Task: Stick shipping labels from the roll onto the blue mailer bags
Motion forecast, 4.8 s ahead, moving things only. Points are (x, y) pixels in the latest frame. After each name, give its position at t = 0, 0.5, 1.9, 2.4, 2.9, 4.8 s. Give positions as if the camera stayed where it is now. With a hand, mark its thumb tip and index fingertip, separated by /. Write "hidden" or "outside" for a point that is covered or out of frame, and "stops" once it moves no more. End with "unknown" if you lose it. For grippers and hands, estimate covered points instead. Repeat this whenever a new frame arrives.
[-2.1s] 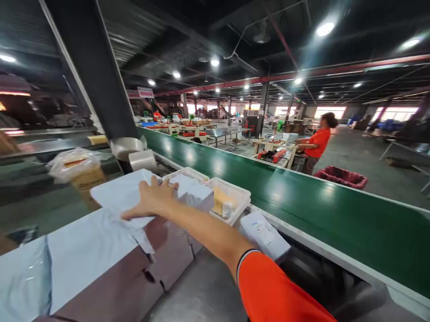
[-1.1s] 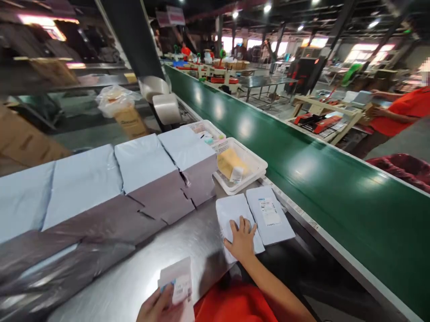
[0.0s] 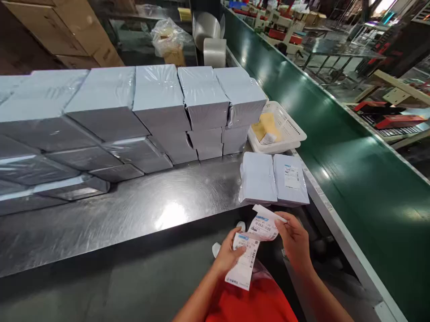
strip of shipping labels: (243, 260) hidden hidden (228, 253) (264, 200) (234, 123)
white shipping label: (266, 224) (247, 236) (265, 173) (259, 171) stops
right hand: (275, 217)/(273, 213) (257, 224)/(251, 221) (265, 185)/(261, 180) (249, 180)/(255, 167) (270, 194)/(263, 187) (226, 83)/(232, 77)

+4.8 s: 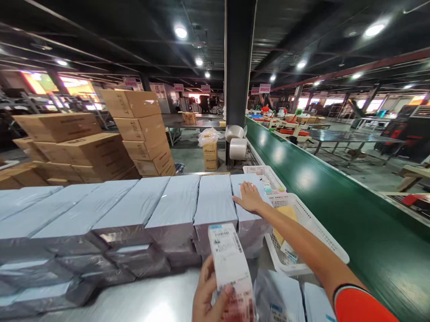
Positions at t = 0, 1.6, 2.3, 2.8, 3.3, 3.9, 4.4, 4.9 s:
strip of shipping labels: (230, 268) (186, 256) (157, 252) (138, 266) (119, 281) outside (20, 305) (46, 262)
white shipping label: (225, 250) (215, 195) (213, 191) stops
white shipping label: hidden (182, 241) (155, 232) (184, 192) (176, 191) stops
white shipping label: hidden hidden hidden hidden (118, 256) outside (145, 193) (136, 190)
left hand: (229, 284)/(233, 274) (175, 265)/(187, 257) (151, 219)/(158, 226) unknown
right hand: (233, 197)/(240, 187) (204, 198)/(213, 185) (160, 211)/(163, 213) (180, 185)/(184, 177) (156, 213)/(168, 200) (3, 300)/(12, 299) (149, 180)/(152, 179) (121, 198)/(143, 186)

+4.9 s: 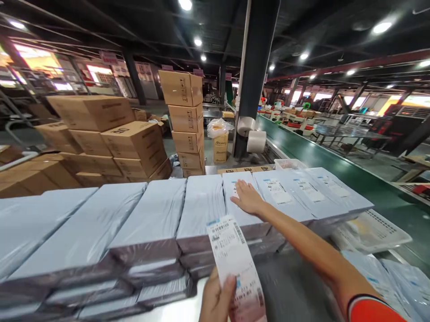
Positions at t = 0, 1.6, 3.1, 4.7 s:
strip of shipping labels: (235, 267) (165, 292) hidden outside
white shipping label: (228, 244) (203, 196) (199, 190) (199, 190)
white shipping label: hidden (156, 262) (151, 197) (152, 196)
left hand: (231, 277)/(237, 267) (153, 302)/(174, 298) unknown
right hand: (230, 199)/(235, 186) (188, 207)/(199, 192) (148, 197)/(167, 184) (73, 216)/(106, 194)

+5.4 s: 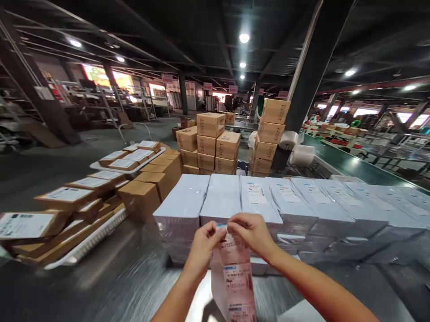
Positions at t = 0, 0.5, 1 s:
white shipping label: (232, 244) (227, 195) (222, 192)
right hand: (230, 222)/(227, 225) (224, 185)/(226, 177) (209, 209)/(212, 195)

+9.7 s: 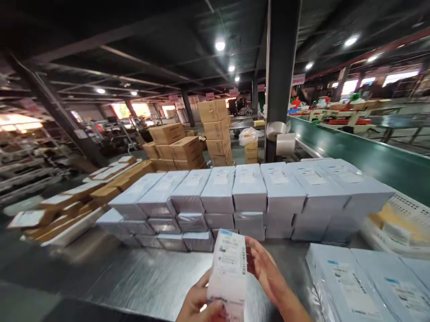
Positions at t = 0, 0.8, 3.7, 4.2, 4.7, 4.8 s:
strip of shipping labels: hidden (105, 246) hidden hidden outside outside
bunch of three blue mailer bags: (163, 191) (163, 191) (139, 241) (207, 314) (248, 289) (257, 291)
white shipping label: (193, 180) (193, 180) (164, 224) (243, 303) (290, 284) (298, 283)
white shipping label: (165, 183) (165, 183) (138, 230) (207, 300) (248, 279) (256, 279)
white shipping label: hidden (117, 181) (69, 221) (156, 298) (209, 280) (219, 279)
right hand: (259, 248)/(247, 240) (149, 221)/(154, 206) (166, 257)/(182, 254) outside outside outside

